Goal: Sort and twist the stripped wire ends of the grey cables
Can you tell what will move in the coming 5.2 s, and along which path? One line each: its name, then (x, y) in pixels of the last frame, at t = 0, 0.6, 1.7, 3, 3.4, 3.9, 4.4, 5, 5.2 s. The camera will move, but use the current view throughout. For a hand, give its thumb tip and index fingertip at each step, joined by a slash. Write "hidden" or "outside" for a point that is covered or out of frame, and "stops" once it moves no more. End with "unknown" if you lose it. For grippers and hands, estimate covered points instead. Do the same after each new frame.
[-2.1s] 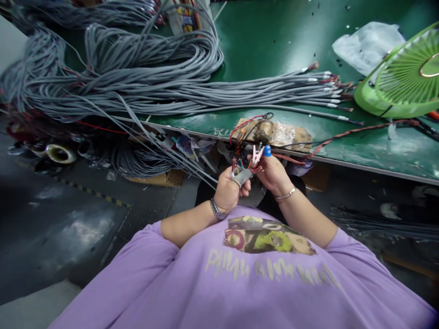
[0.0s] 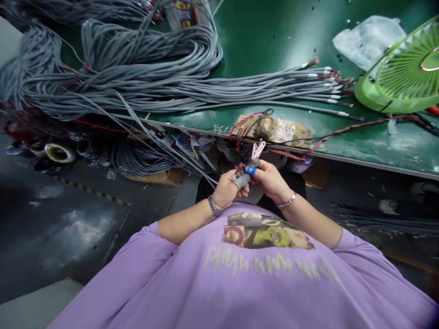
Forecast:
left hand: (251, 175)/(246, 182) (245, 171)/(241, 179) (250, 167)/(246, 173) (250, 166)/(245, 172) (252, 166)/(245, 172) (251, 168)/(245, 173) (246, 166)/(243, 171) (250, 166)/(245, 170) (250, 165)/(245, 171)
right hand: (244, 169)/(249, 170) (250, 167)/(252, 171) (266, 134)/(253, 148) (265, 135)/(253, 151) (263, 133)/(256, 146) (273, 134)/(255, 151) (261, 144)/(254, 152) (262, 140)/(255, 148) (261, 139)/(255, 148)

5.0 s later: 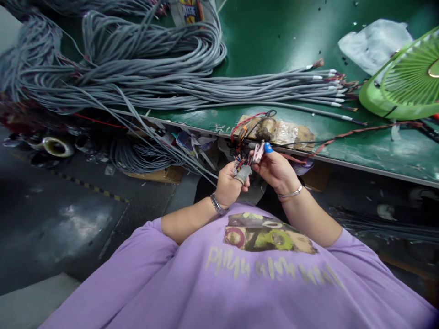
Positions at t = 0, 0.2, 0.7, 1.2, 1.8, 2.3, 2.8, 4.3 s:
left hand: (251, 167)/(246, 172) (251, 167)/(245, 172) (250, 167)/(246, 172) (243, 176)/(240, 180) (251, 180)/(245, 185) (243, 172)/(241, 173) (250, 180)/(249, 175) (244, 171)/(244, 170)
right hand: (264, 141)/(257, 149) (263, 141)/(257, 149) (264, 140)/(255, 149) (272, 145)/(254, 160) (250, 173)/(249, 174) (250, 170)/(254, 175) (269, 145)/(257, 158) (273, 152)/(260, 164)

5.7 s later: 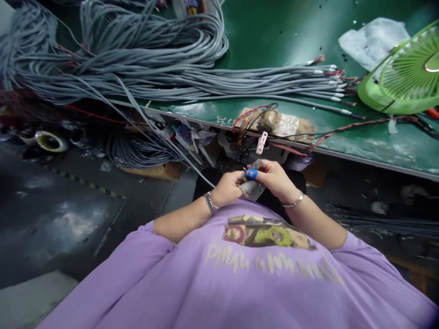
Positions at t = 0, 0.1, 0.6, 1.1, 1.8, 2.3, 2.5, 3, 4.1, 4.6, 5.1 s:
bunch of grey cables with stripped ends: (192, 165) (192, 165) (192, 166) (189, 159) (192, 164) (193, 165) (192, 164) (193, 164) (194, 162) (192, 161) (192, 156)
left hand: (258, 188)/(252, 184) (258, 185)/(251, 184) (256, 178)/(248, 176) (244, 165)/(238, 168) (257, 186)/(249, 185) (254, 174)/(246, 182) (254, 174)/(246, 181) (252, 173)/(245, 179) (251, 175)/(243, 180) (247, 169)/(239, 176) (256, 168)/(250, 173)
right hand: (245, 175)/(249, 172) (246, 171)/(250, 171) (249, 170)/(252, 170) (246, 171)/(249, 172) (244, 177)/(247, 176) (249, 170)/(252, 169) (249, 170)/(252, 170) (248, 169)/(251, 169) (246, 169)/(250, 168) (251, 163)/(252, 166) (268, 138)/(255, 154)

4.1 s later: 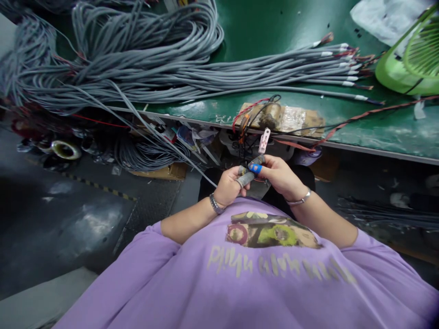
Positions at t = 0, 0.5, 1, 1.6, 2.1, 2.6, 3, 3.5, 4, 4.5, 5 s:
bunch of grey cables with stripped ends: (194, 165) (193, 164) (192, 159) (190, 154) (191, 155) (193, 157) (194, 159) stops
left hand: (255, 175)/(247, 180) (250, 170)/(243, 177) (260, 169)/(254, 174) (265, 163)/(260, 167) (264, 166)/(260, 168) (263, 164)/(257, 170) (261, 160)/(255, 167) (264, 161)/(255, 168) (262, 164)/(255, 172) (262, 160)/(253, 168) (261, 159)/(252, 167)
right hand: (249, 170)/(253, 167) (254, 163)/(256, 165) (271, 134)/(259, 152) (277, 121)/(261, 144) (281, 122)/(258, 142) (268, 133)/(260, 142) (268, 131)/(265, 145) (274, 121)/(261, 138) (277, 126)/(260, 142) (272, 126)/(259, 143) (268, 124)/(258, 138)

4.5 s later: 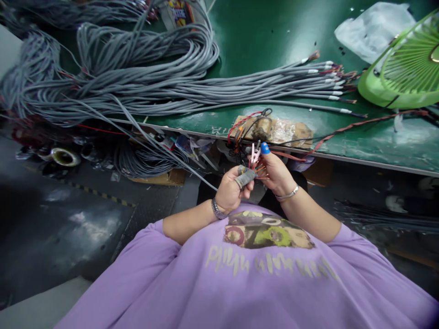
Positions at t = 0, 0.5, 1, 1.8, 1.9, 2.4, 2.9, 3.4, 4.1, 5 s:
left hand: (255, 171)/(247, 178) (253, 170)/(246, 176) (255, 172)/(246, 179) (253, 169)/(247, 176) (253, 170)/(247, 177) (253, 170)/(246, 177) (253, 173)/(245, 180) (250, 174)/(243, 179) (257, 183)/(249, 184) (253, 170)/(243, 177)
right hand: (264, 139)/(253, 154) (260, 136)/(252, 149) (267, 135)/(253, 152) (261, 143)/(253, 152) (259, 144)/(253, 154) (263, 137)/(251, 152) (270, 138)/(252, 153) (263, 148)/(251, 164) (249, 176)/(251, 174) (266, 138)/(250, 153)

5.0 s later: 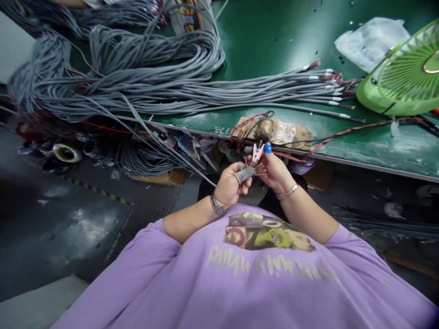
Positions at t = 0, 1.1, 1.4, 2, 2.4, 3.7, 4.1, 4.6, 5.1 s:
left hand: (255, 168)/(245, 175) (261, 183)/(251, 186) (259, 187)/(255, 188) (257, 182)/(252, 188) (251, 177)/(247, 184) (258, 172)/(253, 175) (259, 172)/(254, 177) (257, 171)/(251, 176) (257, 169)/(249, 176)
right hand: (268, 138)/(252, 153) (256, 174)/(257, 175) (250, 180)/(254, 181) (249, 178)/(254, 177) (245, 174)/(250, 172) (269, 135)/(254, 152) (271, 134)/(254, 153) (264, 142)/(255, 154) (269, 143)/(256, 156)

